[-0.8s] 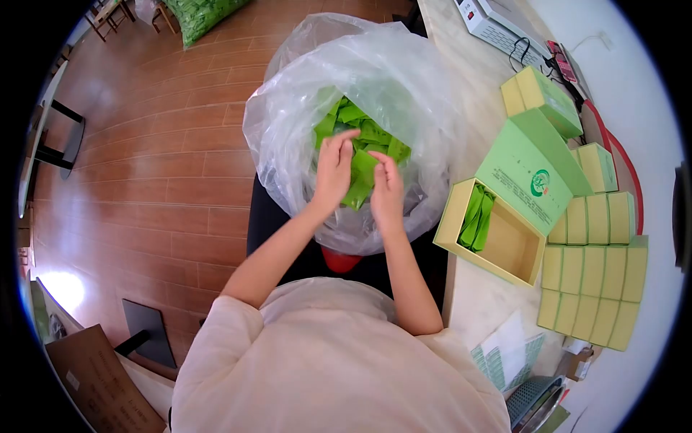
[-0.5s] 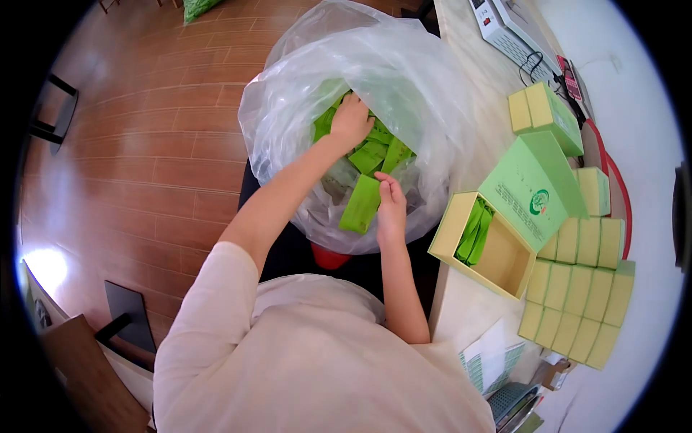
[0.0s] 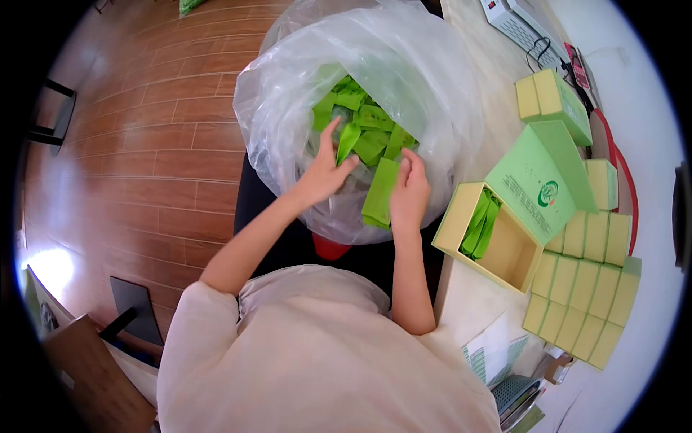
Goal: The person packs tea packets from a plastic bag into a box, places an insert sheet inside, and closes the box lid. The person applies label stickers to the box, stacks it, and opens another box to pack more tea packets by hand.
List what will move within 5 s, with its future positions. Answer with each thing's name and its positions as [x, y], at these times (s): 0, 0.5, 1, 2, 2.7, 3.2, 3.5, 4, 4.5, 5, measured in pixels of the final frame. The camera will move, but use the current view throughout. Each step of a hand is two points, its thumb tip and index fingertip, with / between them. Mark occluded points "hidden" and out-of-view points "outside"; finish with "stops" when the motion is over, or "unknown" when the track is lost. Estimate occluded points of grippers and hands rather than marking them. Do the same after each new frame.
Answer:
bunch of green tea packets: [381, 193] [346, 204] [330, 195] [331, 192] [331, 202] [314, 202] [313, 203] [313, 211] [313, 213] [325, 219]
green tea packet: [399, 141] [399, 141] [393, 133] [346, 169] hidden hidden hidden hidden hidden hidden
left hand: [357, 158]/[339, 120] [358, 216]/[348, 168] [344, 198]/[335, 168] [351, 197]/[331, 153] [349, 200]/[352, 176] [312, 177]/[355, 185] [312, 173]/[354, 191] [302, 171]/[348, 197] [308, 178]/[349, 199] [320, 186]/[357, 214]
right hand: [405, 161]/[406, 151] [351, 176]/[359, 159] [381, 135]/[399, 130] [343, 184]/[357, 149] [360, 172]/[360, 168] [339, 192]/[343, 149] [339, 202]/[343, 153] [352, 201]/[356, 162] [347, 211]/[367, 156] [360, 211]/[368, 173]

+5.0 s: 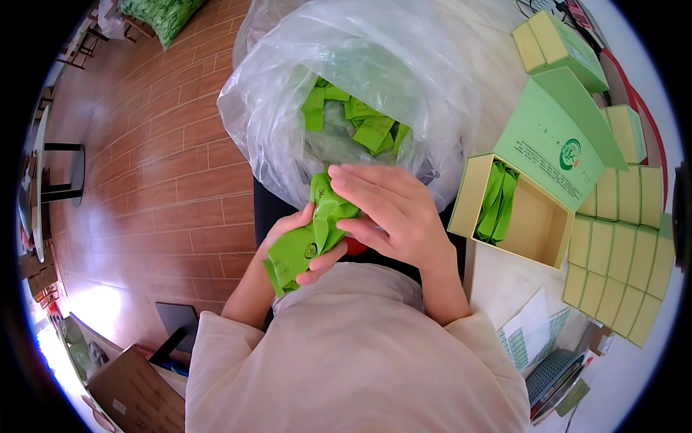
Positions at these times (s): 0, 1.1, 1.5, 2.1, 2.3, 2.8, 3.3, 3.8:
bunch of green tea packets: [310, 234] [308, 202] [299, 209] [296, 178] [287, 166] [301, 185] [304, 199] [287, 209]
green tea packet: hidden [365, 131] [351, 108] [319, 156] [308, 180] hidden hidden hidden
left hand: [305, 198]/[347, 220] [309, 192]/[321, 187] [284, 193]/[309, 191] [282, 159]/[310, 157] [278, 148]/[306, 148] [316, 161]/[322, 154] [324, 180]/[322, 160] [293, 187]/[298, 166]
right hand: [345, 219]/[338, 181] [364, 142]/[368, 138] [350, 114]/[355, 86] [328, 168]/[335, 144] [314, 199]/[312, 174] [309, 237]/[301, 199] [311, 252]/[311, 235] [309, 273]/[316, 266]

